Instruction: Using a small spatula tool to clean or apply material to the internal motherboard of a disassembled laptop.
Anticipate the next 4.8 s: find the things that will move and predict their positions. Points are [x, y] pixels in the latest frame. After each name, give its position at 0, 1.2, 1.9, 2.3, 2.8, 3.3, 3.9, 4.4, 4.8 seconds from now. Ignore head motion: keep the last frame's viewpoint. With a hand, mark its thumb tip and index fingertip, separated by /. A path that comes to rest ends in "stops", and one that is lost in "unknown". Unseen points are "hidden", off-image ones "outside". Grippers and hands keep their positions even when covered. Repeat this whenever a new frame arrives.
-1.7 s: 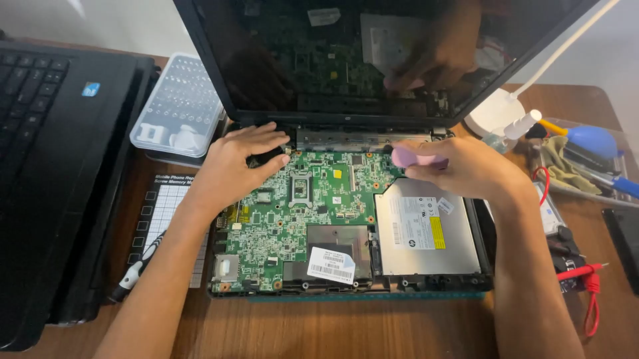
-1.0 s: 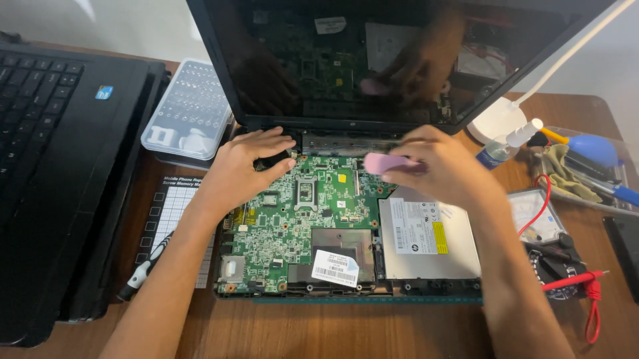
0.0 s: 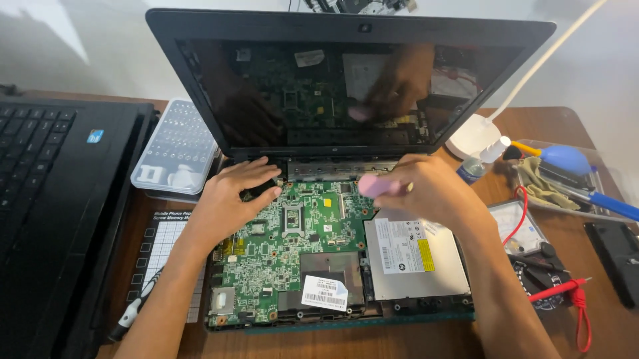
pink plastic cleaning brush: [379, 185] [355, 191] [315, 209] [323, 206] [332, 226] [356, 231] [327, 225] [310, 205] [309, 207]
left hand: [276, 190]/[279, 170] [276, 189]/[279, 169] [276, 188]/[279, 169] [276, 188]/[278, 169] [277, 188]/[278, 170] [275, 188]/[278, 170] [276, 188]/[277, 170] [271, 182]/[280, 168] [265, 172]/[277, 167]
right hand: [378, 204]/[379, 189] [354, 203]/[353, 183] [317, 227]/[318, 212] [329, 215]/[324, 200] [336, 242]/[322, 222] [358, 242]/[348, 223] [329, 238]/[320, 218] [325, 214]/[310, 202] [321, 214]/[310, 200]

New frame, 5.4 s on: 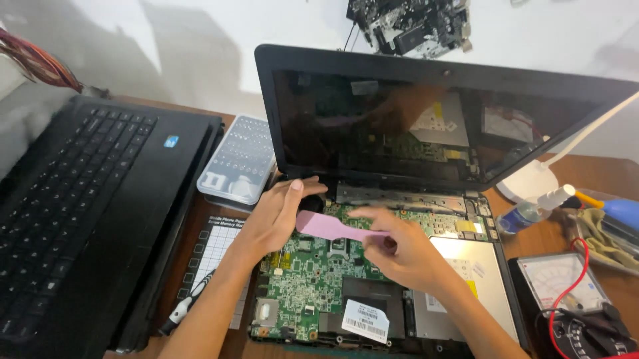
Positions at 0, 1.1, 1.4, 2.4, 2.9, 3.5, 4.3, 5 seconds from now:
pink plastic cleaning brush: [339, 230] [343, 268] [337, 258] [329, 286] [331, 286] [350, 236] [380, 218] [344, 229]
right hand: [368, 247]/[352, 230] [360, 260]/[342, 255] [367, 260]/[348, 245] [362, 270]/[338, 265] [364, 269]/[342, 266] [380, 231]/[366, 222] [400, 200]/[420, 217] [369, 239]/[357, 222]

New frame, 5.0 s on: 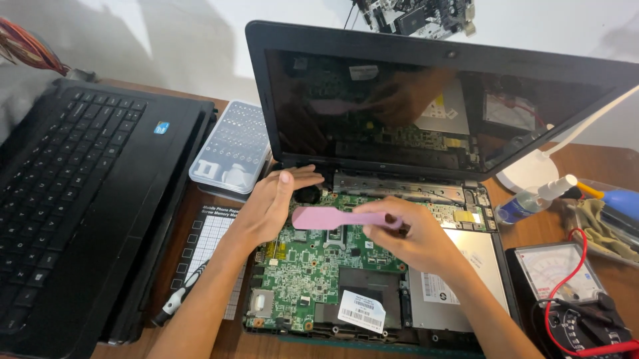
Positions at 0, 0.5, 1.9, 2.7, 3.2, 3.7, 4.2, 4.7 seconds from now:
pink plastic cleaning brush: [341, 218] [334, 232] [359, 221] [346, 223] [352, 214] [358, 231] [360, 241] [369, 226]
left hand: [284, 168]/[321, 181] [279, 170]/[322, 181] [286, 173]/[322, 184] [288, 172]/[323, 183] [288, 171]/[323, 184] [293, 170]/[322, 184] [313, 174]/[321, 188] [313, 175]/[319, 190]
right hand: [366, 228]/[354, 211] [359, 245]/[347, 224] [371, 211]/[374, 221] [368, 210]/[386, 234] [372, 204]/[392, 230] [372, 209]/[394, 236] [378, 218]/[396, 243] [395, 204]/[414, 233]

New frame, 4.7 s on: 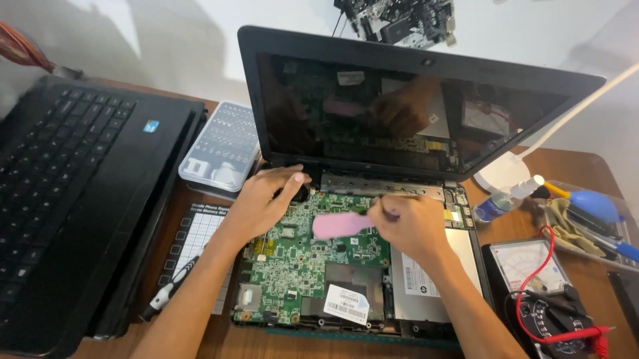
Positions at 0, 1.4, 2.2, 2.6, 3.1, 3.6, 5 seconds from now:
pink plastic cleaning brush: [354, 222] [335, 255] [332, 250] [331, 234] [326, 227] [331, 217] [330, 255]
left hand: [302, 173]/[307, 187] [292, 164]/[308, 185] [285, 163]/[312, 182] [269, 165]/[311, 180] stops
right hand: [379, 202]/[397, 229] [348, 230]/[364, 248] [339, 250]/[354, 237] [342, 232]/[348, 221] [344, 234]/[336, 213] [348, 226]/[338, 217] [339, 244]/[337, 242]

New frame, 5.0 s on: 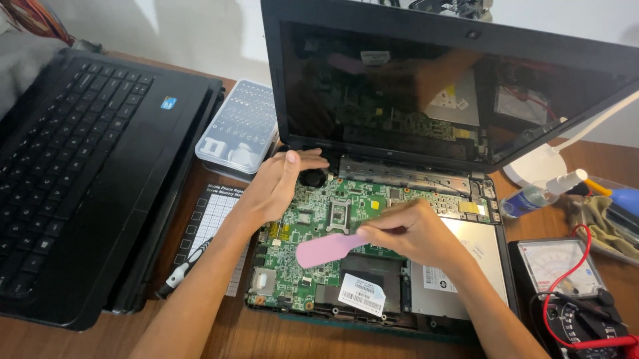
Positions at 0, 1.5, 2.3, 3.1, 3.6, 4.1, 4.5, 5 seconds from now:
pink plastic cleaning brush: [346, 243] [336, 202] [334, 235] [334, 256] [332, 259] [324, 254] [320, 251] [328, 264]
left hand: [288, 147]/[329, 166] [288, 155]/[330, 158] [298, 164]/[324, 157] [310, 170]/[322, 179] stops
right hand: [357, 233]/[354, 231] [358, 219]/[350, 207] [360, 219]/[356, 228] [352, 254]/[342, 245] [348, 250]/[340, 243] [350, 251]/[339, 239] [346, 253]/[333, 239] [349, 258]/[339, 250]

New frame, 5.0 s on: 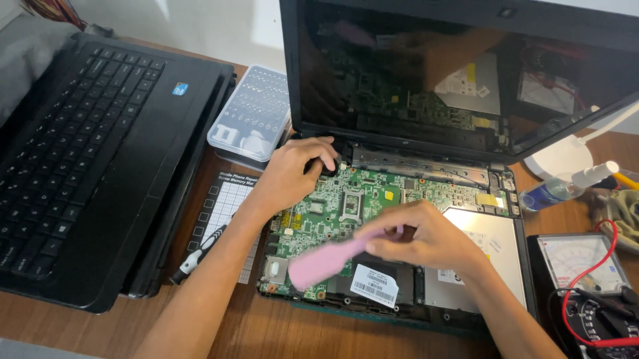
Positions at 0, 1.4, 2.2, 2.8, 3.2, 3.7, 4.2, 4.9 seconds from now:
pink plastic cleaning brush: [341, 254] [381, 196] [386, 187] [385, 197] [379, 198] [380, 197] [389, 197] [375, 227]
right hand: [363, 249]/[352, 241] [398, 185]/[415, 214] [411, 175]/[427, 201] [393, 191]/[420, 214] [380, 210]/[380, 186] [384, 206]/[382, 198] [387, 203]/[393, 196] [367, 242]/[373, 221]

